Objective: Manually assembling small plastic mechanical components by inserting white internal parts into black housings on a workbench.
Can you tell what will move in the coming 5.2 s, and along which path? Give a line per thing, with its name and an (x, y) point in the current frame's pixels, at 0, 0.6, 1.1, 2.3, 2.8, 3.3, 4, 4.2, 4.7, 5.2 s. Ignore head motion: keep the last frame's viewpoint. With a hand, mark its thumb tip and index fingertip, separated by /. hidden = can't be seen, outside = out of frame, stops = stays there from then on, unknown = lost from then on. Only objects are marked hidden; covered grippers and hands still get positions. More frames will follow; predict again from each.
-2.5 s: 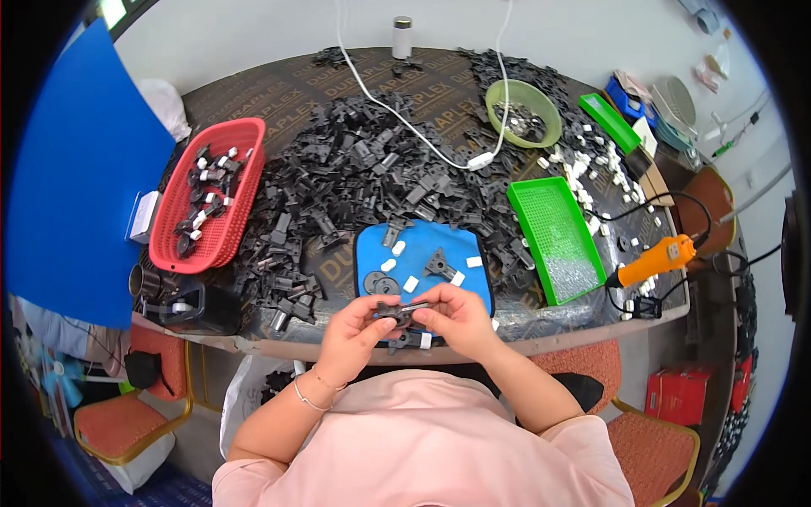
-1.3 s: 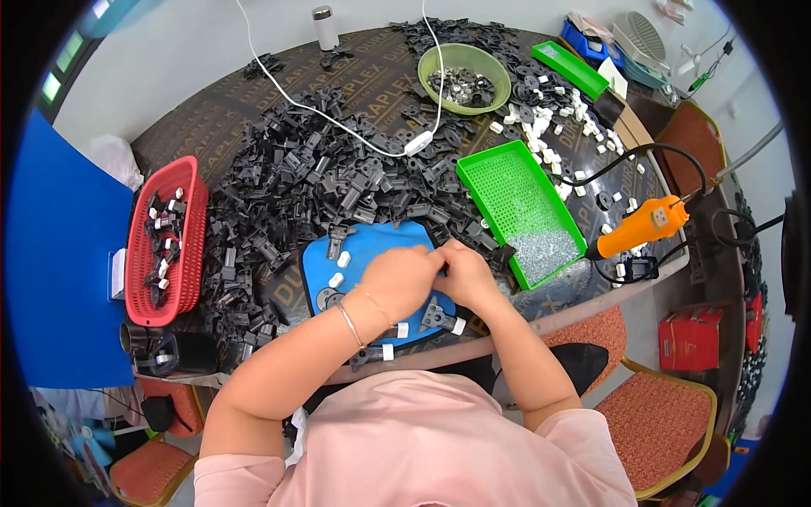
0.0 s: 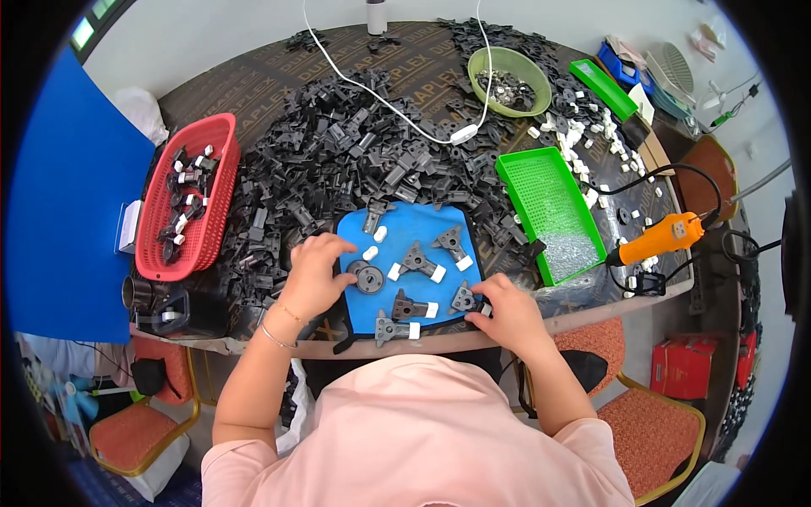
black housing half: hidden hidden (373, 189) (315, 261) (359, 258) (358, 283) (371, 308) (370, 332) (347, 285) (388, 256)
black housing cover half: hidden hidden hidden (413, 177) (361, 258) (360, 284) (371, 308) (370, 332) (347, 285) (388, 256)
left hand: (349, 282)/(352, 252) (349, 301)/(366, 272) (348, 282)/(342, 250) (311, 273)/(308, 254) (343, 265)/(349, 244) (343, 280)/(356, 261) (361, 316)/(363, 290) (358, 337)/(361, 313) (351, 294)/(347, 270) (381, 278)/(389, 261)
right hand: (471, 317)/(477, 290) (434, 256)/(433, 237) (386, 200)/(378, 179) (421, 196)/(408, 171) (385, 271)/(355, 240) (384, 292)/(367, 274) (394, 309)/(394, 298) (391, 328)/(388, 318) (401, 270)/(396, 264) (395, 277)/(389, 248)

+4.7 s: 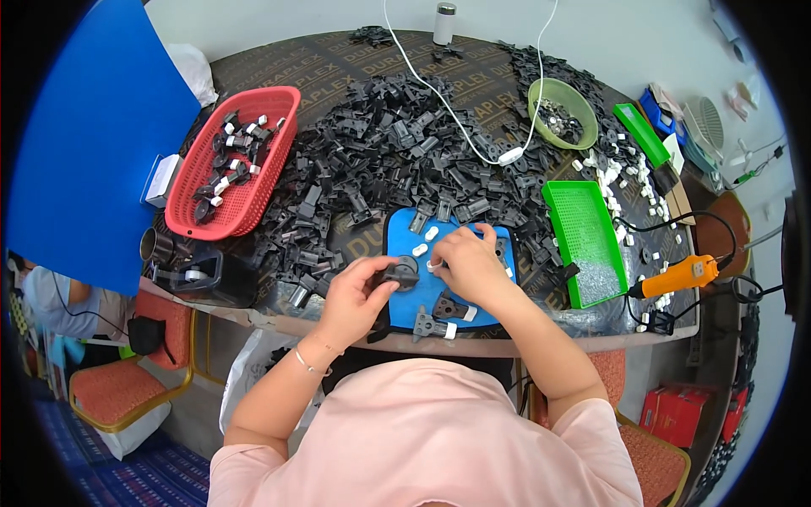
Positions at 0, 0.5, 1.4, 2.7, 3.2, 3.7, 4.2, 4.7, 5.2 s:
black housing half: (397, 275) (436, 256) (443, 276) stops
black housing cover half: (397, 275) (436, 256) (443, 276) stops
black housing half: hidden hidden hidden (457, 208) (388, 284) (393, 266) (404, 284) (407, 287) (346, 289)
black housing cover half: hidden hidden hidden hidden (483, 168) (464, 163) (407, 281) (407, 287) (346, 289)
small white insert: (432, 266) (441, 275) (458, 291) stops
left hand: (394, 286)/(395, 262) (424, 276)/(435, 260) (433, 275)/(428, 260) (399, 296)/(395, 261) (375, 293)/(379, 278) (362, 260)/(389, 254) (373, 256)/(413, 257) (404, 298)/(409, 269) (343, 298)/(340, 276)
right hand: (441, 272)/(438, 265) (434, 278)/(433, 249) (471, 278)/(468, 251) (480, 224)/(473, 201) (479, 177)/(479, 164) (473, 160)/(474, 149) (426, 271)/(432, 256) (425, 288)/(428, 276) (410, 285)/(405, 269)

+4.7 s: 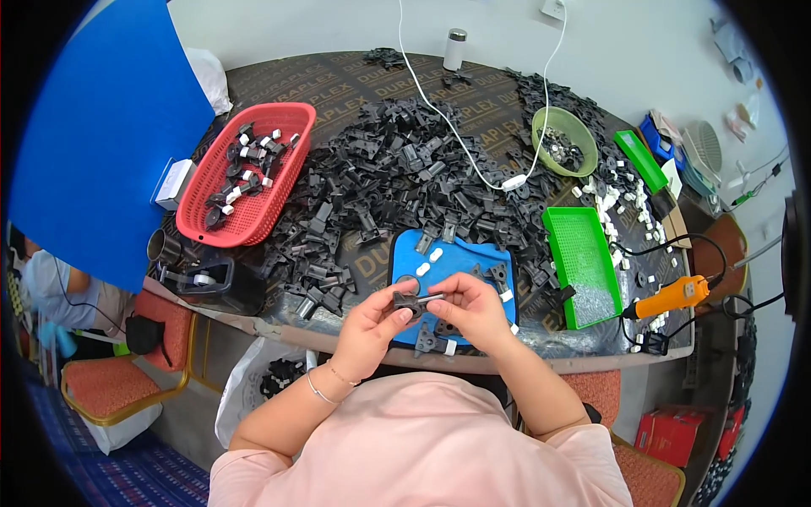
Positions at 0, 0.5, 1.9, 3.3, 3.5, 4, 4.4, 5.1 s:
black housing half: (413, 302) (355, 302) (429, 260) stops
black housing cover half: (413, 302) (355, 302) (429, 260) stops
black housing half: (426, 240) (426, 240) hidden hidden (407, 239) (374, 325) (362, 336) (371, 306)
left hand: (409, 313)/(415, 286) (350, 310)/(348, 289) (413, 272)/(421, 260) (384, 293)/(384, 264) (384, 265)/(387, 255) (372, 316)/(367, 297) (357, 341)/(350, 323) (351, 304)/(360, 291)
right hand: (429, 304)/(432, 293) (414, 302)/(410, 286) (425, 282)/(423, 264) (437, 238)/(425, 232) (422, 257)/(408, 252) (480, 171)/(473, 166) (484, 147)/(486, 140) (495, 141)/(496, 133)

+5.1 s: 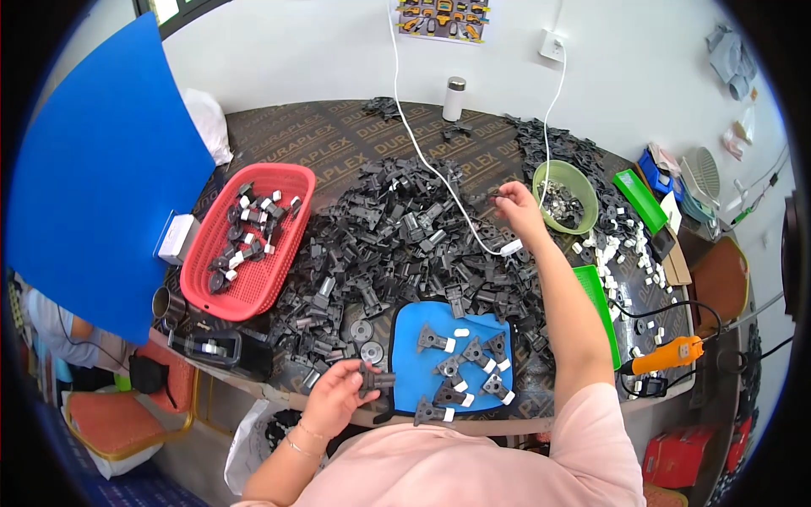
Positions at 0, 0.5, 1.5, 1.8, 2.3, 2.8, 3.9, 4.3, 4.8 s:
black housing half: (375, 380) (395, 383) (405, 389) (401, 404) (368, 377) (402, 373) stops
black housing cover half: (497, 198) (397, 381) (405, 389) (401, 404) (368, 377) (402, 373) stops
small white insert: (461, 332) (461, 332) (461, 332) (461, 332) (434, 330) (430, 347) (419, 382) stops
left hand: (356, 376)/(364, 363) (367, 357)/(394, 355) (395, 401)/(391, 379) (390, 414)/(388, 395) (365, 383)/(359, 360) (400, 378)/(404, 360) (403, 374)/(394, 353) (376, 377)/(368, 357) (369, 337)/(362, 318)
right hand: (495, 203)/(497, 194) (406, 382)/(394, 363) (413, 394)/(414, 380) (414, 411)/(413, 396) (439, 335)/(439, 324) (434, 372)/(424, 354) (515, 249)/(512, 240) (486, 227)/(483, 216) (507, 243)/(502, 227)

